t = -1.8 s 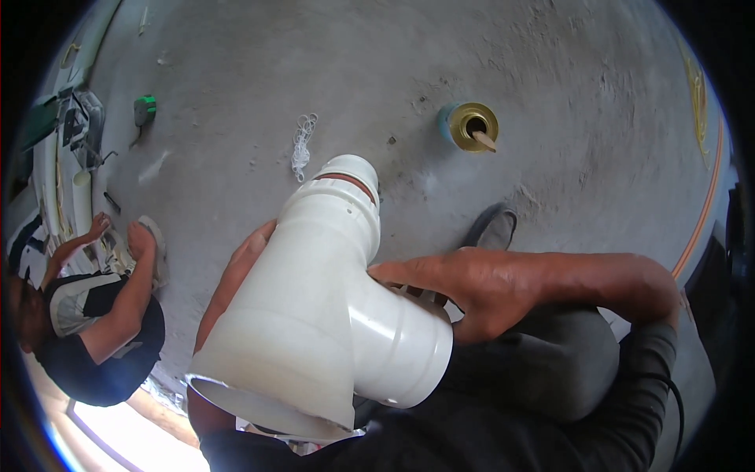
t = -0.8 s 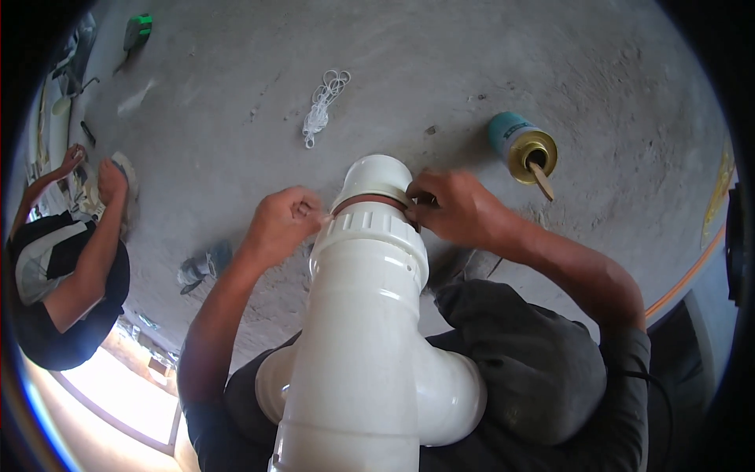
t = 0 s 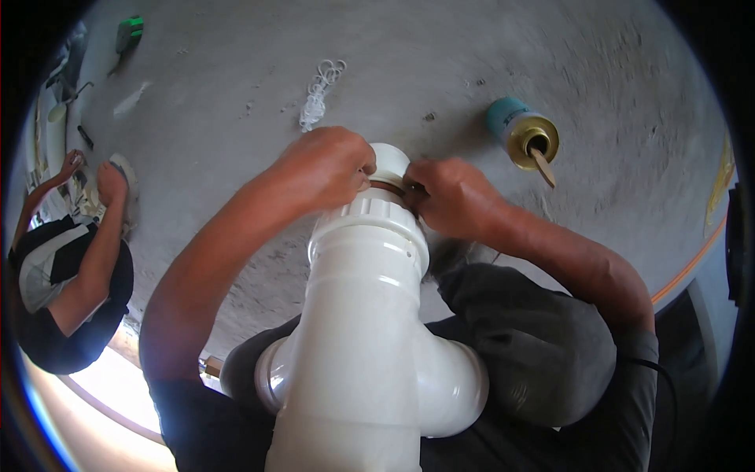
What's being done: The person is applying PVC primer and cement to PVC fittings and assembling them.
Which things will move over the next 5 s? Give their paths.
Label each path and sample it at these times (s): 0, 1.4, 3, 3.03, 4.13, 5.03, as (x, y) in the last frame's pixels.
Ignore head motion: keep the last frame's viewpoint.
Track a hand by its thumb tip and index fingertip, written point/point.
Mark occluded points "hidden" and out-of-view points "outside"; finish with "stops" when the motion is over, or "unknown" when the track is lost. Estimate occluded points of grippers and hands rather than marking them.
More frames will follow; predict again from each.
white PVC cross fitting with pipe: (357, 342) (357, 328) (368, 340) (362, 341) (317, 404) (358, 328)
red-brown rubber sealing ring: (385, 186) (378, 186) (339, 199) (338, 201) hidden hidden
white ribbed PVC collar nut: (369, 212) (369, 212) (369, 212) (369, 212) (334, 234) (373, 180)
left hand: (359, 180)/(359, 171) (325, 218)/(331, 194) (345, 210)/(346, 196) (348, 205)/(348, 192) (313, 253)/(318, 221) (309, 234)/(304, 211)
right hand: (412, 194)/(414, 183) (418, 219)/(413, 185) (400, 166)/(411, 158) (388, 168)/(400, 158) (432, 223)/(430, 193) (432, 182)/(424, 165)

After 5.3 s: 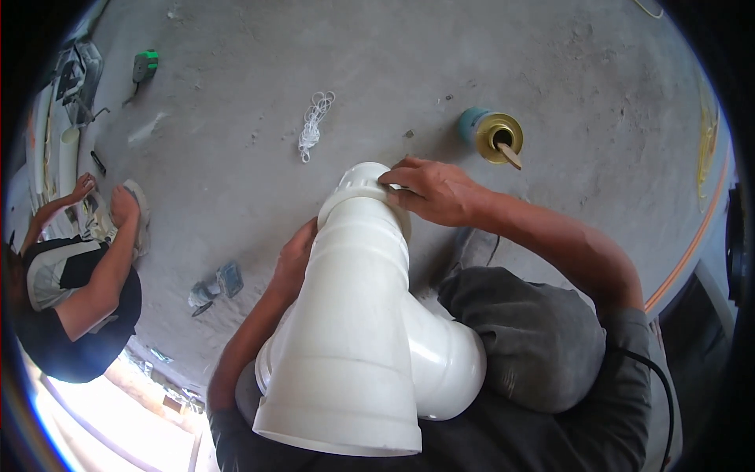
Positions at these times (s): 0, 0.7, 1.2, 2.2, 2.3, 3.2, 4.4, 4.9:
left hand: (331, 238)/(326, 216) (303, 205)/(312, 202) (322, 189)/(325, 187) (234, 200)/(277, 188) (248, 208)/(281, 197) (245, 209)/(276, 197) (316, 197)/(347, 195) (296, 162)/(333, 158)
right hand: (394, 197)/(387, 181) (397, 170)/(384, 151) (421, 202)/(410, 185) (432, 195)/(430, 205) (419, 172)/(412, 178) (414, 168)/(401, 167) (360, 182)/(347, 170) (404, 180)/(378, 168)

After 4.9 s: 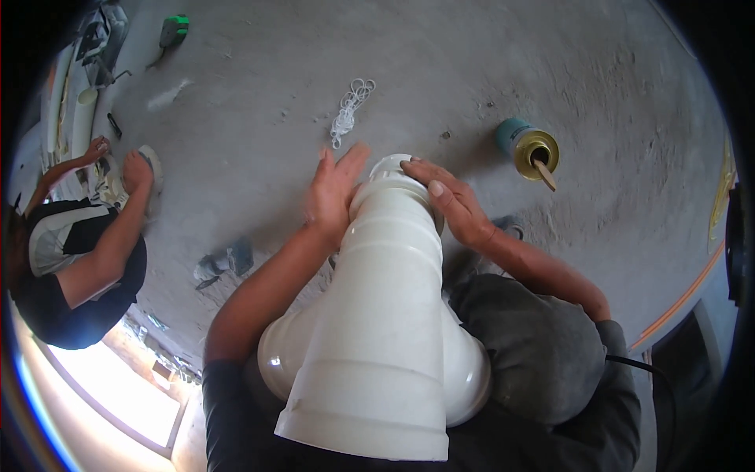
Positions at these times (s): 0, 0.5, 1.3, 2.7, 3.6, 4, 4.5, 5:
left hand: (324, 149)/(360, 148) (327, 163)/(352, 166) (335, 160)/(360, 161) (336, 155)/(370, 160) (338, 163)/(372, 161) (340, 145)/(373, 152) (341, 141)/(370, 153) (335, 153)/(365, 158)
right hand: (436, 183)/(409, 166) (422, 191)/(397, 171) (415, 168)/(390, 156) (419, 151)/(393, 162) (387, 151)/(374, 175) (425, 153)/(393, 161) (420, 165)/(389, 173) (409, 155)/(381, 170)

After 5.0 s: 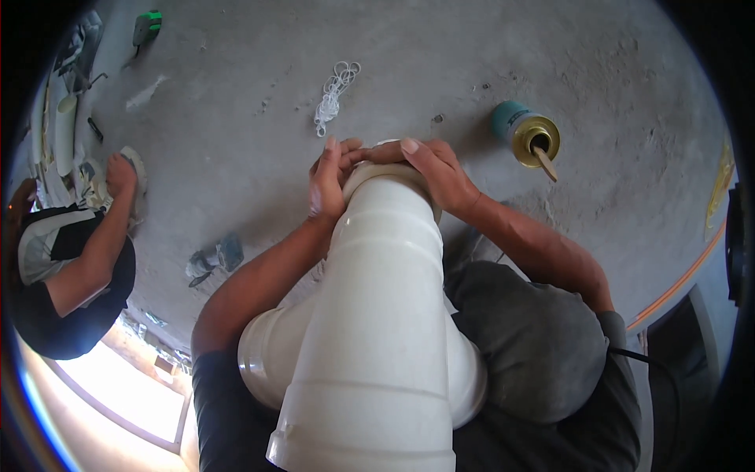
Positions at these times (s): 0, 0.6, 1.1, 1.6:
white PVC cross fitting with pipe: (375, 316) (369, 315) (381, 337) (403, 333)
white ribbed PVC collar nut: (385, 169) (392, 170) (401, 168) (417, 169)
left hand: (327, 138)/(359, 143) (331, 140)/(361, 141) (218, 445)/(201, 359) (317, 406)/(298, 341)
right hand: (408, 142)/(377, 157) (404, 138)/(387, 158) (517, 159)/(539, 105) (544, 163)/(557, 128)

